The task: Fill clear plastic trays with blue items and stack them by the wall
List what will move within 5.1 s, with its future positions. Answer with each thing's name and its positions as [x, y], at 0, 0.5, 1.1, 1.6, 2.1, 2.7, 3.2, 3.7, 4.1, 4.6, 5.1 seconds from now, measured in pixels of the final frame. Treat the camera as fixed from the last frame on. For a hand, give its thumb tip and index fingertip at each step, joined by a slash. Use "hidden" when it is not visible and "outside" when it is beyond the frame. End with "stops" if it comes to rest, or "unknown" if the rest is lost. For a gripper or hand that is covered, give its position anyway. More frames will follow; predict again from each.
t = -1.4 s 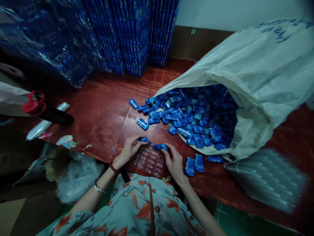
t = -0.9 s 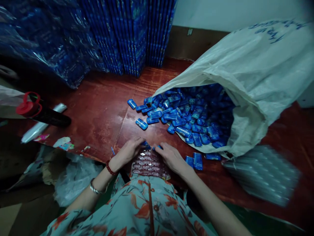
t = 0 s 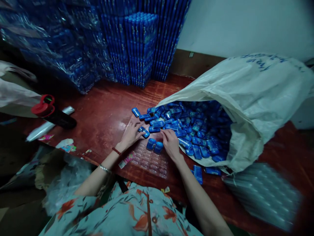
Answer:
clear plastic tray: [149, 159] [149, 159] [151, 180] [142, 159] [142, 154] stops
small blue container: [144, 132] [140, 128] [142, 178] [136, 148] [138, 148] [144, 147] [140, 146] stops
small blue container: [155, 129] [153, 129] [158, 173] [153, 155] [153, 151] [154, 150] [151, 149] [148, 146] stops
small blue container: hidden hidden hidden hidden hidden hidden hidden hidden [156, 117] [122, 140] [138, 147]
small blue container: hidden hidden [154, 129] [154, 129] [154, 129] [154, 129] [154, 129] [154, 129] [155, 131] [161, 154] [149, 148]
left hand: [145, 133]/[146, 125] [142, 129]/[141, 129] [142, 181]/[148, 176] [138, 149]/[139, 148] [139, 149]/[137, 143] [141, 149]/[145, 149] [141, 150]/[147, 145] [140, 127]/[143, 125] [153, 121]/[156, 120] [123, 140]/[124, 138] [135, 152]/[139, 147]
right hand: [162, 133]/[158, 130] [158, 128]/[160, 123] [161, 179]/[155, 170] [155, 158]/[154, 151] [155, 155]/[157, 149] [157, 154]/[156, 146] [149, 148]/[146, 147] [156, 139]/[153, 135] [155, 134]/[154, 127] [164, 156]/[164, 149] [157, 154]/[151, 147]

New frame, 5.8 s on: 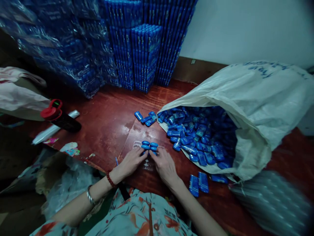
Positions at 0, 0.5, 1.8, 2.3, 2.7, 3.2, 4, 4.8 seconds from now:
small blue container: [149, 123] [146, 119] [146, 158] [143, 159] stops
small blue container: [174, 133] [173, 129] [152, 161] [150, 164] [152, 163] stops
small blue container: [145, 120] [145, 120] [145, 120] [145, 120] [143, 112] [132, 133] [143, 167] [143, 164]
small blue container: hidden hidden [171, 138] [171, 138] [169, 135] [163, 173] [150, 169] [152, 166]
small blue container: [138, 115] [138, 115] [138, 115] [138, 115] [138, 115] [138, 115] [138, 115] [133, 110]
left hand: [142, 158]/[150, 154] [150, 124]/[152, 120] [143, 165]/[148, 164] [139, 165]/[146, 162] [143, 118]/[145, 111] [129, 134]/[131, 131] [137, 174]/[144, 171] [135, 113]/[134, 108]
right hand: [155, 156]/[149, 151] [171, 135]/[167, 133] [151, 165]/[147, 162] [159, 165]/[152, 158] [172, 139]/[165, 134] [165, 175]/[164, 166] [153, 172]/[148, 170] [175, 148]/[176, 143]

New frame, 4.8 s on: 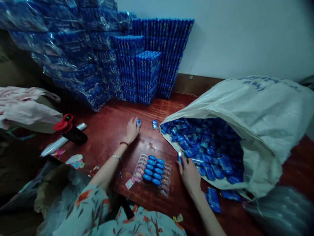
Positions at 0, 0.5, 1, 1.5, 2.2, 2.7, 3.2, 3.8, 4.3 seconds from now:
clear plastic tray: [153, 174] [153, 174] [153, 174] [153, 174] [153, 174] [157, 165] [160, 170] [158, 176] [158, 176]
small blue container: [138, 123] [134, 135] [126, 176] [143, 185] [149, 184] hidden hidden hidden hidden
small blue container: [181, 157] [180, 172] [164, 195] [157, 190] [156, 186] hidden hidden [174, 193] [174, 193]
small blue container: [204, 204] [204, 204] [204, 204] [204, 204] [204, 204] [204, 204] [204, 204] [183, 170] [161, 151]
small blue container: [213, 199] [213, 199] [213, 199] [213, 199] [213, 199] [213, 199] [213, 199] [187, 169] [180, 154]
left hand: [140, 124]/[139, 119] [136, 133]/[133, 129] [129, 168]/[129, 163] [137, 187]/[142, 180] [147, 187]/[147, 178] [157, 162]/[159, 152] [163, 166]/[163, 156] [163, 168]/[163, 157] [159, 172]/[159, 160]
right hand: [180, 161]/[181, 155] [179, 174]/[180, 169] [169, 199]/[168, 189] [164, 196]/[159, 188] [159, 190]/[155, 181] [155, 164]/[159, 150] [164, 174]/[167, 158] [183, 170]/[181, 160] [207, 176]/[207, 171]

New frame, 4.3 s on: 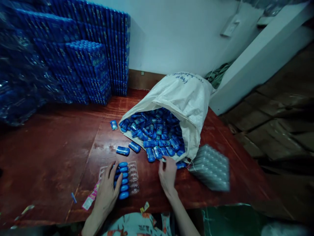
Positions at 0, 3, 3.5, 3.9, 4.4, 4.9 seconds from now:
white woven sack: [174, 111] [180, 106] [179, 104] [178, 103] stops
left hand: [120, 173]/[119, 161] [133, 100]/[133, 103] unknown

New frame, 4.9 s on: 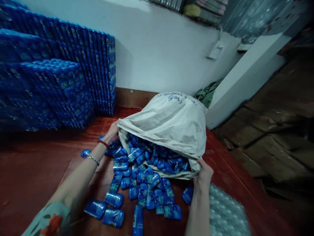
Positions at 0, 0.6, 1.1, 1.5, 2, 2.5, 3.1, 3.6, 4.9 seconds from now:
left hand: [127, 124]/[127, 125] [128, 131]/[129, 132] [131, 136]/[132, 119] [146, 126]/[145, 130] [146, 104]/[147, 108] [163, 128]/[171, 125] [155, 106]/[157, 106] [151, 104]/[147, 111] [129, 156]/[128, 141]
right hand: [199, 157]/[197, 161] [187, 147]/[185, 150] [200, 146]/[198, 143] [202, 144]/[200, 145] [170, 132]/[168, 129] [187, 122]/[186, 125] [197, 154]/[192, 153] [184, 145]/[193, 141] unknown

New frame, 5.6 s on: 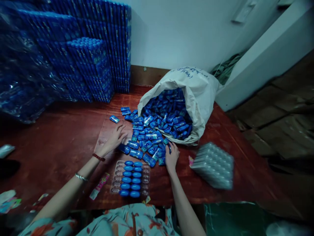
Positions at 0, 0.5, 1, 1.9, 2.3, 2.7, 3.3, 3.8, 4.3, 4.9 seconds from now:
small blue container: hidden hidden hidden hidden hidden [103, 132] [94, 154] [106, 165] [103, 171] [115, 171]
small blue container: hidden hidden hidden hidden hidden [126, 123] [147, 172] [147, 172] [151, 167] [145, 167]
left hand: [126, 133]/[126, 125] [109, 166]/[108, 152] [118, 190]/[118, 176] [108, 143]/[108, 137] [104, 135]/[101, 131] [106, 133]/[102, 127] [96, 148]/[94, 146] [106, 164]/[104, 159] [104, 172]/[105, 163] [107, 176]/[115, 169]
right hand: [167, 146]/[167, 143] [139, 133]/[140, 129] [128, 115]/[127, 111] [119, 124]/[118, 122] [102, 123]/[103, 117] [121, 121]/[122, 119] [147, 166]/[149, 161] [148, 176]/[148, 168] [151, 165]/[152, 168] [146, 168]/[145, 165]

